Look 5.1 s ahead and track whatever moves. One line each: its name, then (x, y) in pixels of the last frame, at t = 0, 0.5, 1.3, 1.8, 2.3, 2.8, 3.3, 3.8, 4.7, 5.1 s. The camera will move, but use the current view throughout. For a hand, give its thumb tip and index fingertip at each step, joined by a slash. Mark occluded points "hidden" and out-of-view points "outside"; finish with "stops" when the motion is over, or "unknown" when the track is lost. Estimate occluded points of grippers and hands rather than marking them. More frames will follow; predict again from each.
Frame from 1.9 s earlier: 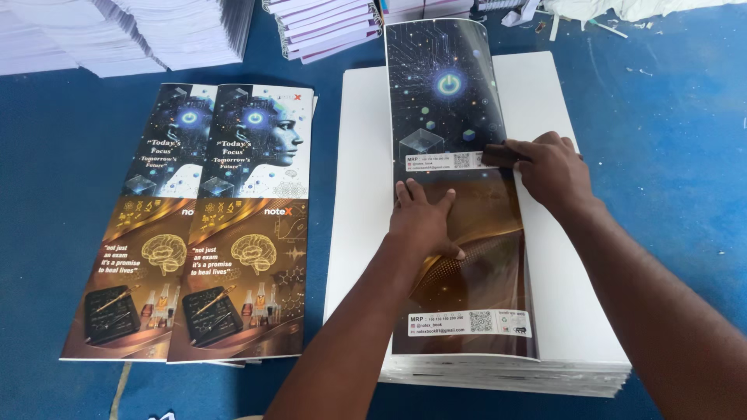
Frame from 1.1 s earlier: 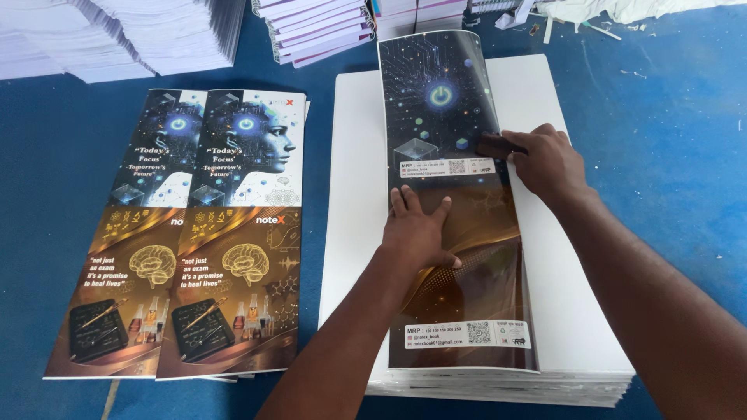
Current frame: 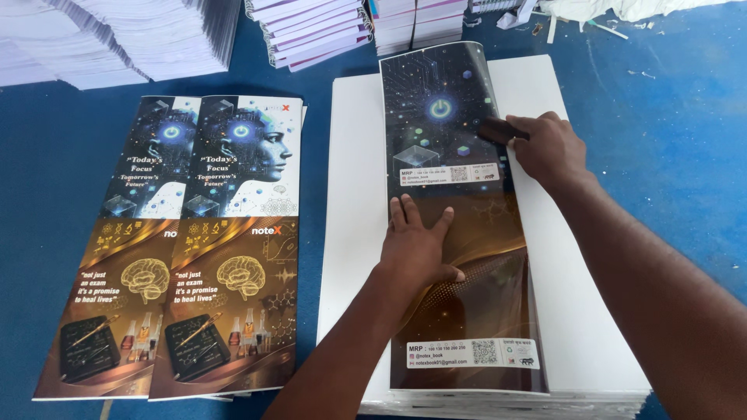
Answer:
dark brown wooden creasing tool: (518, 134) (517, 126) (514, 106) (512, 93) (510, 82) (506, 75) (505, 70) (505, 88) (504, 115) (503, 124)
right hand: (511, 142)/(510, 117) (510, 134)/(509, 110) (508, 114)/(506, 91) (507, 100)/(507, 78) (505, 88)/(508, 67) (500, 81)/(505, 61) (500, 75)/(505, 55) (498, 96)/(497, 74) (501, 120)/(497, 99) (500, 130)/(494, 108)

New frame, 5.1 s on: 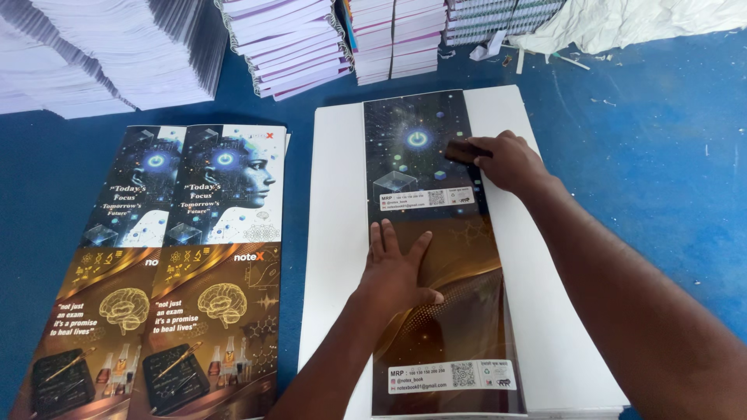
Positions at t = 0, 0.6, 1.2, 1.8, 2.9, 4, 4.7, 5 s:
dark brown wooden creasing tool: (481, 155) (482, 174) (482, 188) (483, 199) (487, 232) (493, 259) (499, 275) (502, 279)
right hand: (478, 160)/(472, 140) (482, 177)/(470, 155) (481, 193)/(472, 171) (483, 204)/(471, 182) (487, 235)/(473, 212) (493, 264)/(475, 237) (495, 280)/(477, 251) (496, 284)/(480, 256)

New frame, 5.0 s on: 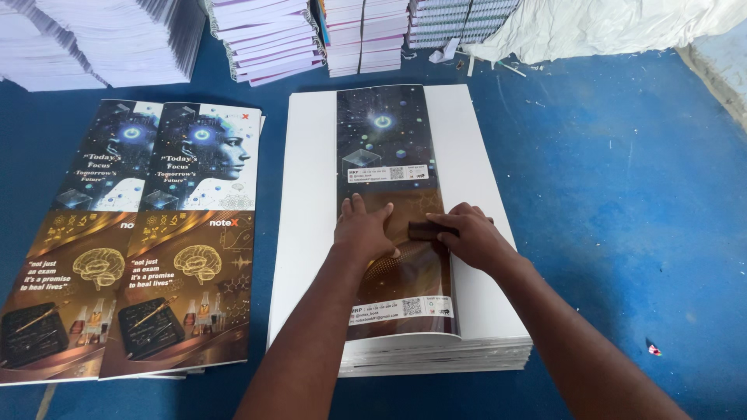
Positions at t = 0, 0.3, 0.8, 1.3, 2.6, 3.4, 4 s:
dark brown wooden creasing tool: (446, 233) (446, 237) (446, 244) (447, 253) (451, 288) (456, 306) (459, 316)
right hand: (441, 237)/(429, 215) (441, 241)/(429, 218) (442, 249)/(429, 229) (445, 259)/(429, 242) (449, 301)/(428, 291) (459, 318)/(432, 315) (455, 327)/(437, 327)

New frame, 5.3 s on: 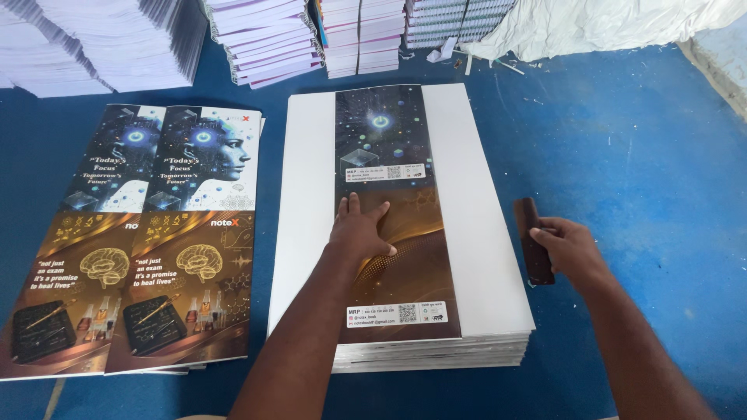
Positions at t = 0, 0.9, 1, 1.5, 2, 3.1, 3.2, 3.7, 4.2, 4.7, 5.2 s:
folded glossy blue and brown cover sheet: (386, 189) (385, 188) (385, 188) (384, 189) (385, 187) (387, 183) (384, 181) (375, 174) (352, 175) (318, 173) (293, 174)
dark brown wooden creasing tool: (533, 241) (529, 259) stops
right hand: (534, 230)/(535, 223) (527, 241)/(527, 239) (523, 233)/(522, 231) (471, 229)/(467, 226) (454, 237)/(459, 229) (442, 237)/(436, 220) (444, 237)/(440, 220) (440, 235)/(416, 207) (417, 254)/(420, 231) (415, 258)/(421, 237) (413, 262)/(416, 241)

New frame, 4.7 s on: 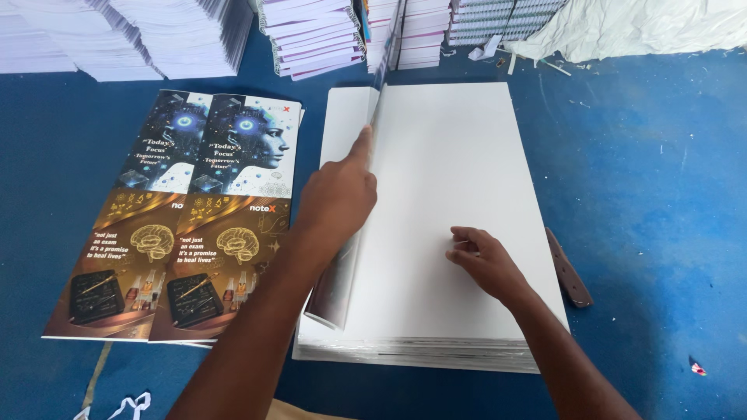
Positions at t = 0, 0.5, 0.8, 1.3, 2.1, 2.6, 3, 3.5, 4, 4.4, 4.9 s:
folded glossy blue and brown cover sheet: (365, 157) (342, 157) (319, 151) (258, 151) (191, 176) (184, 191) (192, 192) stops
left hand: (367, 177)/(362, 125) (318, 181)/(316, 124) (283, 174)/(274, 107) (211, 179)/(197, 123) (136, 215)/(117, 210) (173, 244)/(134, 212) (181, 248)/(141, 223) (193, 233)/(143, 213) (310, 232)/(279, 197) (361, 247)/(338, 210) (373, 253)/(351, 223)

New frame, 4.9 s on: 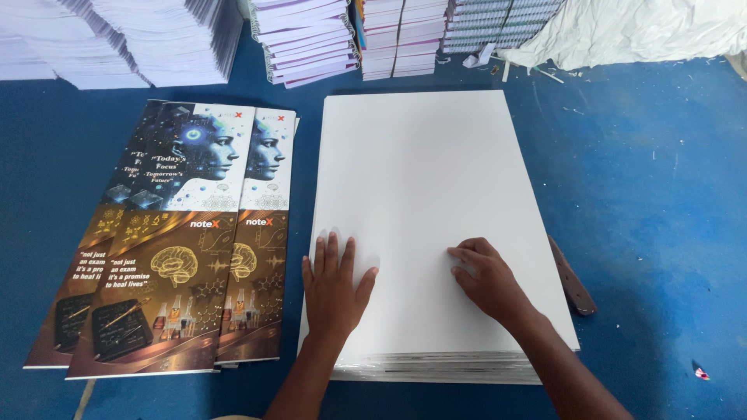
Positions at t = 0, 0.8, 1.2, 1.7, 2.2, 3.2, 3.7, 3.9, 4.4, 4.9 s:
large white sheet: (424, 205) (424, 205) (424, 205) (424, 204) (425, 203) (432, 206) (435, 206) (434, 207) (443, 210) (462, 207)
right hand: (455, 270)/(452, 253) (506, 250)/(519, 230) (505, 251)/(545, 227) (505, 254)/(550, 236) (515, 251)/(555, 228) (544, 239)/(557, 228) (548, 243)/(560, 232) (549, 242)/(560, 232) (564, 243)/(567, 238) (590, 237)/(594, 230)

